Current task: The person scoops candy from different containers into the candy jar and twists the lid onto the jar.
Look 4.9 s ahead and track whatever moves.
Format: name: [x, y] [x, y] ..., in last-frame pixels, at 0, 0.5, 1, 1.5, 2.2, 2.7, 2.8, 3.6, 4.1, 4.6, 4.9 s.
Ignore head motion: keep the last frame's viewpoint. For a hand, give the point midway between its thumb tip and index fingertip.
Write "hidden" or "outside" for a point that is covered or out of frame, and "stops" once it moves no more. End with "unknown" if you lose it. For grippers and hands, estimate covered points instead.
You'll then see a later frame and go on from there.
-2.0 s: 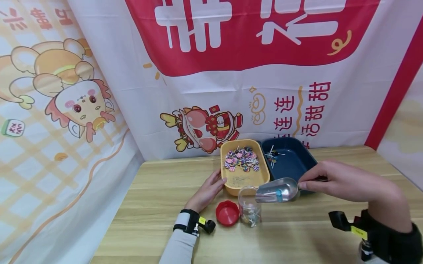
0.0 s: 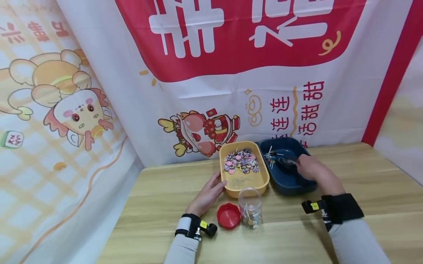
metal scoop: [286, 159] [282, 157] [283, 157] [282, 157] [281, 153] [281, 140] [282, 137] [277, 167] [280, 185] [283, 181] [288, 170]
right hand: [294, 169] [287, 169] [286, 168] [288, 166] [287, 166] [288, 155] [288, 153] [294, 173] [294, 185] [298, 182] [303, 174]

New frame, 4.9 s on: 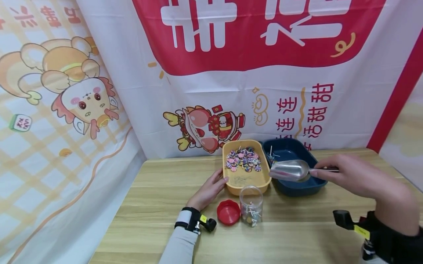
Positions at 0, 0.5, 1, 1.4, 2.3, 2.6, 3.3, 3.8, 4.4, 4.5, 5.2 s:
metal scoop: [291, 170] [300, 162] [287, 165] [281, 161] [281, 160] [279, 159] [282, 141] [277, 162] [281, 189] [281, 189] [293, 180]
yellow lollipop: hidden hidden hidden hidden hidden hidden [287, 147] [284, 168] [281, 194] [277, 192] hidden
right hand: [307, 175] [309, 168] [294, 171] [287, 170] [288, 173] [288, 172] [292, 157] [295, 170] [295, 190] [295, 191] [308, 182]

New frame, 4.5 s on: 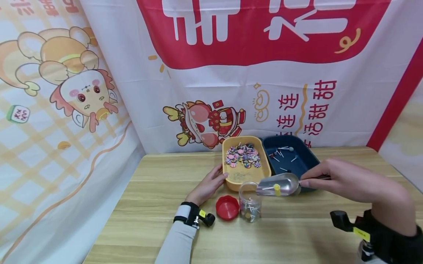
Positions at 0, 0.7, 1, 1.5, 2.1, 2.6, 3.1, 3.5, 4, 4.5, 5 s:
metal scoop: [281, 185] [293, 176] [307, 172] [293, 164] [278, 156] [277, 154] [279, 147] [284, 133] [283, 149] [276, 179] [276, 186]
right hand: [295, 187] [308, 179] [318, 175] [301, 168] [283, 166] [285, 168] [287, 159] [294, 145] [297, 156] [291, 180] [289, 188]

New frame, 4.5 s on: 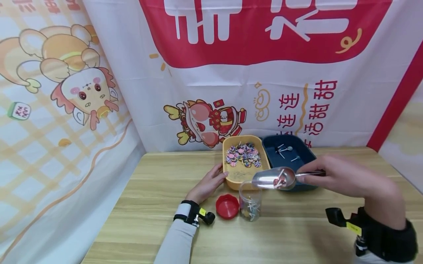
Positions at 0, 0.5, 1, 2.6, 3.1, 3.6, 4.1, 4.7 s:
metal scoop: [277, 178] [276, 185] [278, 185] [297, 157] [290, 153] [286, 153] [285, 148] [291, 139]
right hand: [291, 179] [290, 186] [292, 186] [304, 164] [293, 166] [290, 166] [290, 163] [300, 150]

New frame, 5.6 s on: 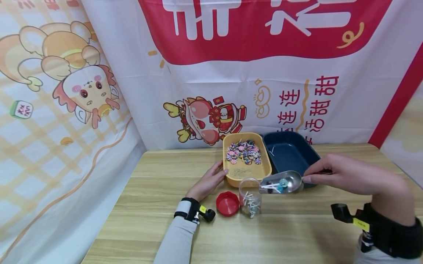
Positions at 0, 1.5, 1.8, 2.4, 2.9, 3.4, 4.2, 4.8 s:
metal scoop: [284, 183] [314, 169] [304, 167] [290, 173] [293, 162] [285, 161] [280, 153] [280, 151]
right hand: [298, 182] [316, 168] [311, 166] [294, 167] [297, 159] [289, 164] [285, 164] [286, 165]

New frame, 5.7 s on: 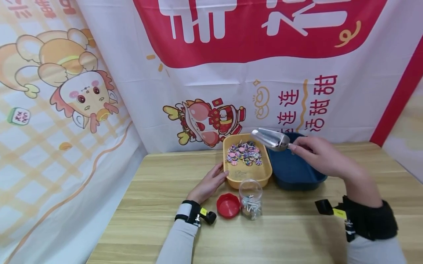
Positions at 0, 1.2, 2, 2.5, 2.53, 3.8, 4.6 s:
metal scoop: [273, 139] [284, 179] [293, 157] [289, 151] [289, 150] [268, 142] [281, 184]
blue lollipop: hidden hidden hidden hidden hidden [274, 148] [261, 190]
right hand: [287, 152] [300, 180] [301, 164] [293, 165] [293, 165] [284, 158] [295, 186]

